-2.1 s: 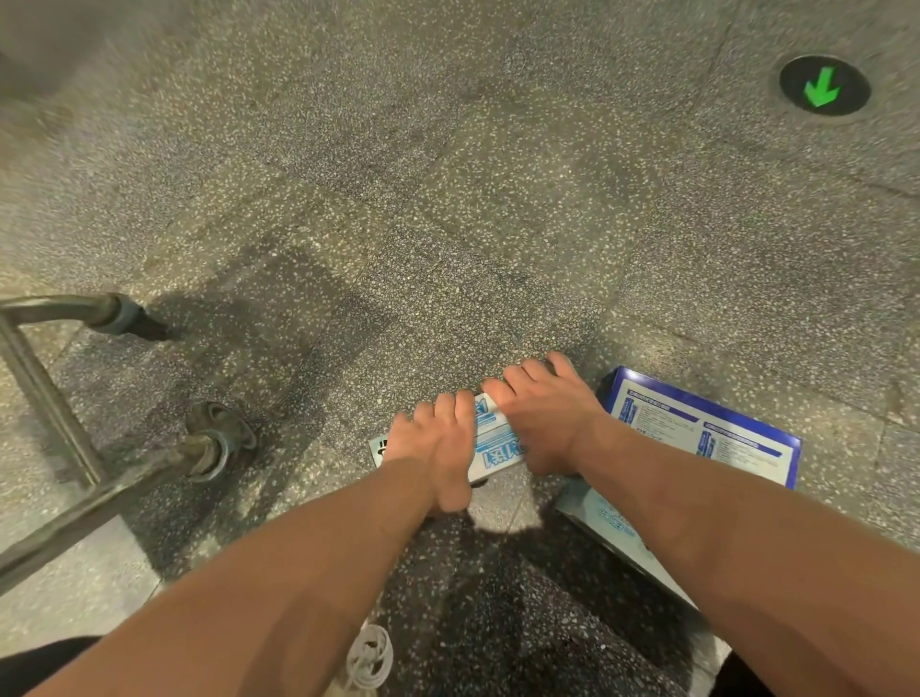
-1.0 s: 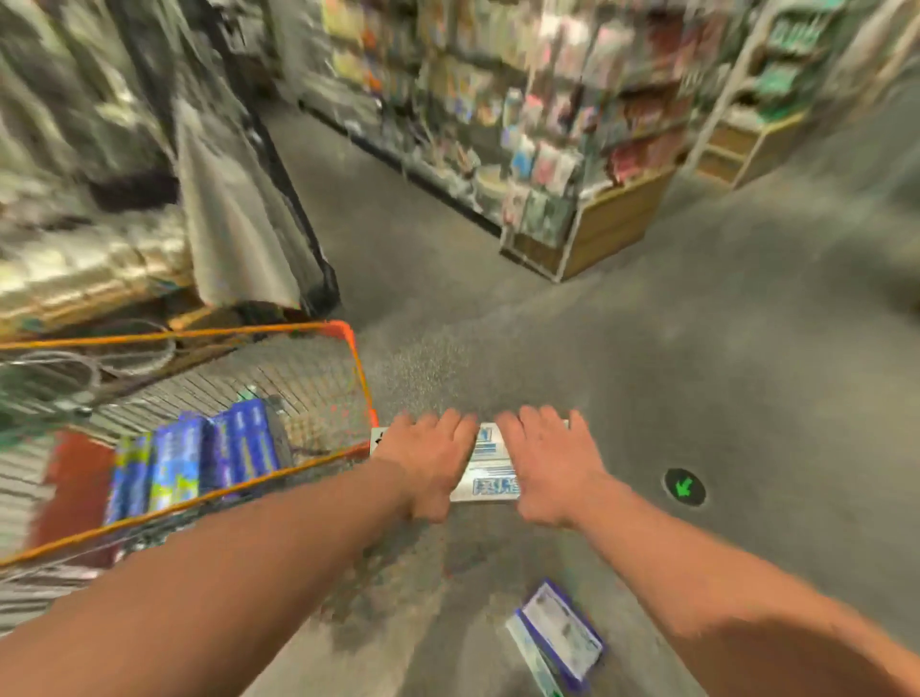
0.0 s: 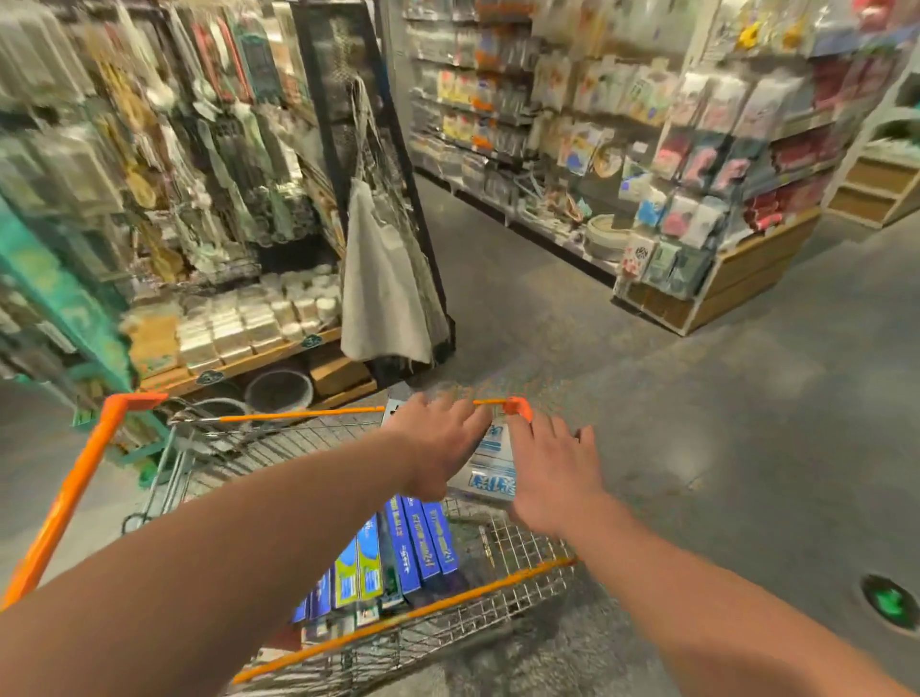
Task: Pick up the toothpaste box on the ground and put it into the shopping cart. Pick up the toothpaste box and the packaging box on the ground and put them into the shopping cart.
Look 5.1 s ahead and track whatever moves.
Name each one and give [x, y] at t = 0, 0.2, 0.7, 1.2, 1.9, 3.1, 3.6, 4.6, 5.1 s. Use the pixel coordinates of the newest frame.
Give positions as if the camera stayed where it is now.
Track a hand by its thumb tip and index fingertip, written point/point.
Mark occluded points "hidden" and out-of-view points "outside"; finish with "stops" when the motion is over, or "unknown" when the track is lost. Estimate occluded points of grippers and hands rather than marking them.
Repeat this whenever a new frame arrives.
pale blue Darlie toothpaste box: [477, 457] [484, 448] [482, 474] [472, 509] [461, 519] [466, 526] [466, 526] hidden hidden
left hand: [438, 481]/[479, 409] [452, 461]/[496, 404] [461, 473]/[498, 451] [465, 499]/[498, 493] [461, 508]/[491, 506] [456, 504]/[480, 486] [537, 466]/[568, 433] outside outside
right hand: [510, 487]/[514, 413] [518, 457]/[522, 423] [477, 509]/[514, 472] [461, 532]/[507, 508] [451, 539]/[488, 518] [461, 504]/[490, 503] [543, 493]/[592, 481] outside outside

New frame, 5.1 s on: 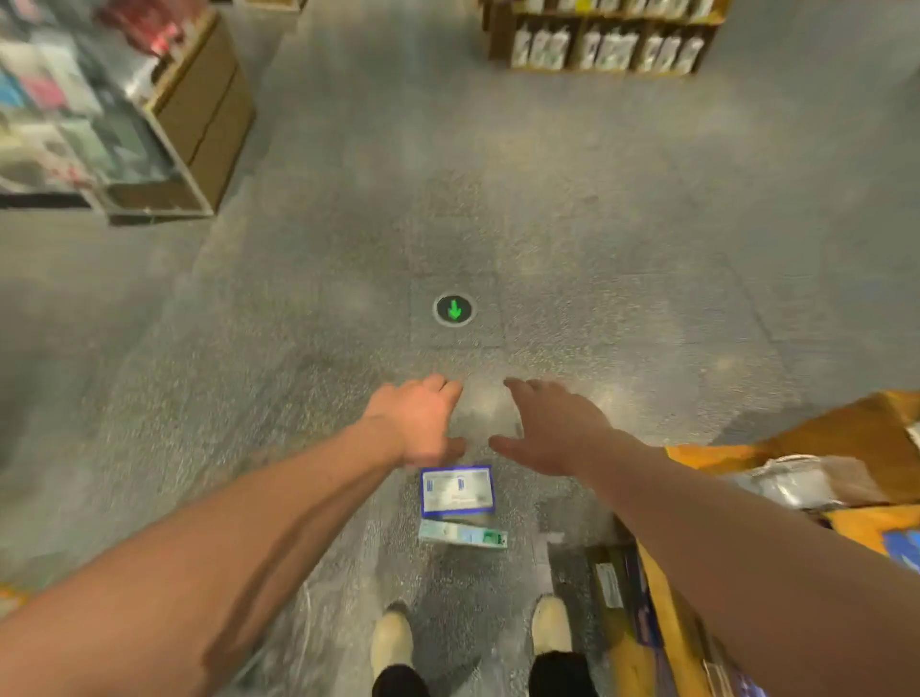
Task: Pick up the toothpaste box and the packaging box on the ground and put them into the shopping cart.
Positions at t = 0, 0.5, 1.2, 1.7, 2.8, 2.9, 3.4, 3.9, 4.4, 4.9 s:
dark blue toothpaste multipack box: [457, 490] [457, 490] [457, 490] [457, 488] [466, 506] [468, 511] [467, 516] [466, 508] [443, 489] [282, 441]
pale blue Darlie toothpaste box: [463, 535] [463, 535] [463, 535] [463, 535] [467, 534] [468, 535] [465, 533] [465, 526] [448, 513] [309, 477]
left hand: [470, 437]/[455, 387] [460, 485]/[445, 461] [459, 512]/[449, 480] [464, 528]/[455, 490] [460, 540]/[459, 490] [459, 543]/[459, 498] [446, 535]/[454, 509] [449, 529]/[452, 507] [428, 521]/[423, 484] [279, 518]/[232, 463]
right hand: [487, 435]/[507, 371] [470, 482]/[475, 443] [460, 491]/[463, 459] [469, 502]/[464, 453] [476, 520]/[472, 502] [477, 524]/[475, 507] [477, 545]/[469, 506] [476, 529]/[470, 503] [462, 509]/[444, 479] [335, 471]/[276, 431]

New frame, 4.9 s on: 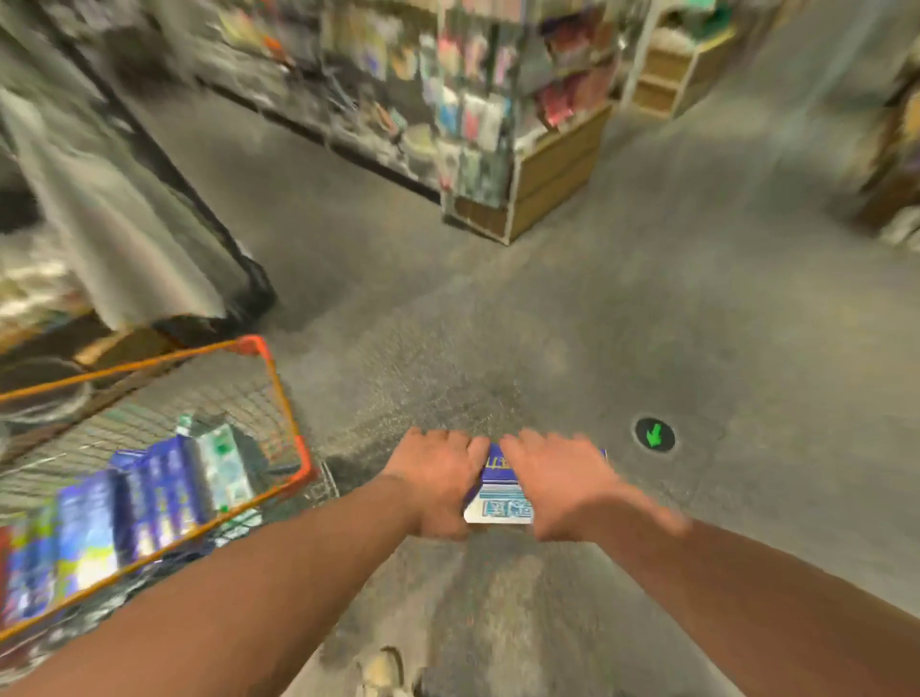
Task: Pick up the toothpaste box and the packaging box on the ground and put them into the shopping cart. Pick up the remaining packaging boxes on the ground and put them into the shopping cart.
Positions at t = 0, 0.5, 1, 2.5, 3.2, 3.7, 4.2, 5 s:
dark blue toothpaste multipack box: [499, 463] [305, 340] [197, 303] [241, 439] [256, 459] [250, 461] [245, 450] [245, 450]
pale blue Darlie toothpaste box: [500, 504] [317, 379] [227, 323] [268, 427] [281, 450] stops
left hand: [475, 520]/[471, 456] [296, 401]/[284, 336] [227, 349]/[173, 316] [279, 435]/[235, 453] [287, 458]/[244, 475] [289, 458]/[238, 480] [252, 431]/[199, 476] [233, 295]/[174, 324]
right hand: [530, 519]/[511, 456] [338, 389]/[317, 333] [235, 329]/[202, 297] [270, 413]/[229, 437] [279, 438]/[247, 454] [278, 440]/[236, 457] [249, 425]/[190, 443] [233, 284]/[180, 292]

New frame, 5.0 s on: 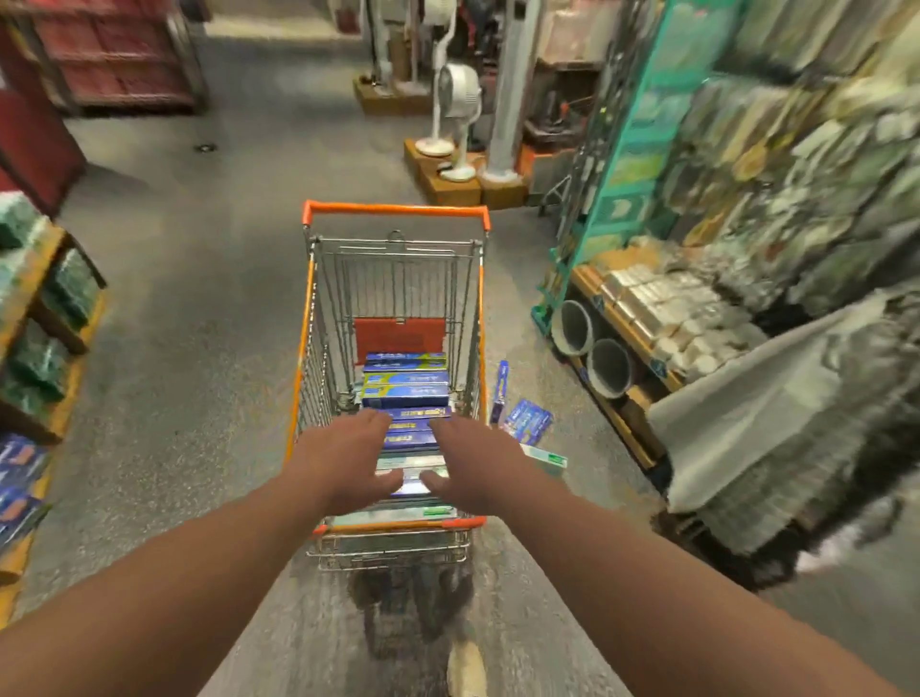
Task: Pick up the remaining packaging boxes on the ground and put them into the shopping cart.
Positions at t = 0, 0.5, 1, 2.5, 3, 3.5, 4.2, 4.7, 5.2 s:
pale blue Darlie toothpaste box: [540, 456] [540, 456] [540, 456] [540, 456] [535, 457] [528, 450] [536, 447] [537, 435] [530, 427]
dark blue toothpaste multipack box: [500, 391] [500, 391] [500, 391] [500, 391] [500, 391] [500, 383] [521, 400] [525, 421] [522, 416]
left hand: [407, 469]/[391, 412] [504, 490]/[490, 430] [638, 421]/[603, 392] [538, 427]/[526, 414] [523, 451]/[526, 446] [521, 447]/[519, 442] [530, 445]/[527, 441] [534, 447]/[525, 436] [527, 442]/[517, 430]
right hand: [422, 471]/[434, 420] [520, 485]/[530, 434] [652, 408]/[646, 374] [531, 405]/[524, 395] [518, 403]/[510, 393] [505, 383]/[492, 380] [516, 401]/[513, 396] [525, 423]/[517, 419] [540, 431]/[519, 408]

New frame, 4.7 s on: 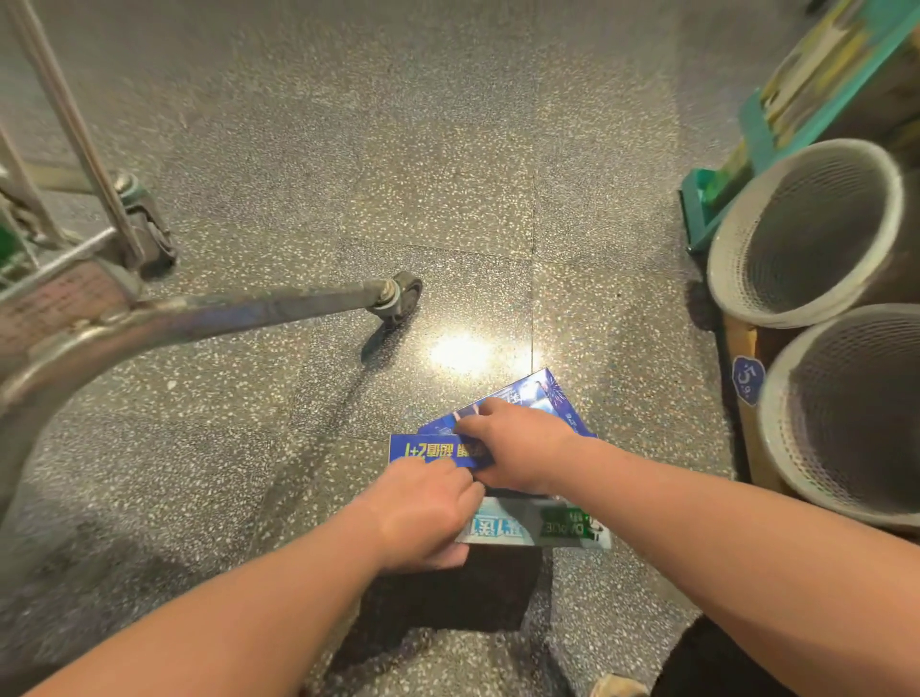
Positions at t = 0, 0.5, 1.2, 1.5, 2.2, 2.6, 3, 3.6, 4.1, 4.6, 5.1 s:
pale blue Darlie toothpaste box: [492, 523] [486, 487] [486, 466] [489, 460] hidden hidden hidden hidden hidden hidden hidden
dark blue toothpaste multipack box: [489, 453] [488, 436] [492, 426] [494, 419] hidden hidden hidden hidden hidden hidden hidden
left hand: [447, 570]/[445, 517] [441, 536]/[438, 478] [462, 493]/[468, 390] [448, 486]/[454, 399] unknown
right hand: [471, 471]/[463, 441] [497, 528]/[484, 413] [506, 490]/[498, 427] [516, 486]/[499, 417] unknown

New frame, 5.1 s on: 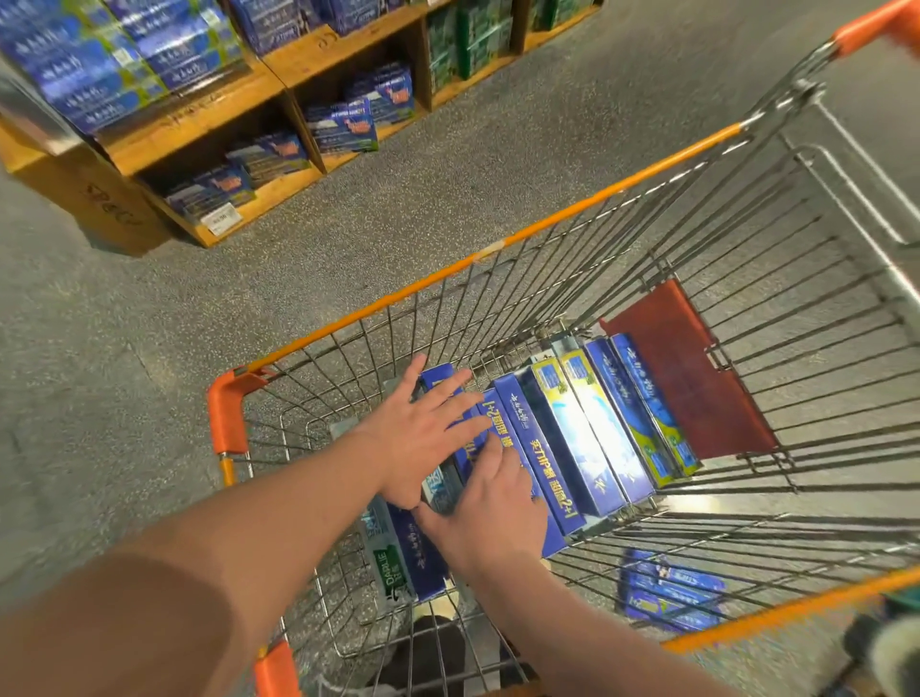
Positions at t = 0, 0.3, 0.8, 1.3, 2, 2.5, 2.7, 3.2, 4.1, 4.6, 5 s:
pale blue Darlie toothpaste box: [437, 486] [444, 492] [461, 529] stops
dark blue toothpaste multipack box: [469, 448] [472, 454] [513, 537] stops
dark blue toothpaste multipack box: [671, 591] [671, 591] [671, 591] [671, 591] [671, 591] [671, 591] [680, 611] [682, 614] outside hidden outside
left hand: [419, 485]/[485, 407] [443, 473]/[488, 411] [585, 475]/[587, 419] outside [857, 686]/[861, 627] [683, 611]/[687, 563] [669, 614]/[672, 554] [665, 616]/[665, 568] outside unknown
right hand: [414, 497]/[498, 429] [421, 502]/[504, 432] [561, 502]/[625, 453] outside outside/[915, 656] [698, 614]/[717, 565] [687, 612]/[702, 559] [693, 620]/[707, 586] outside unknown

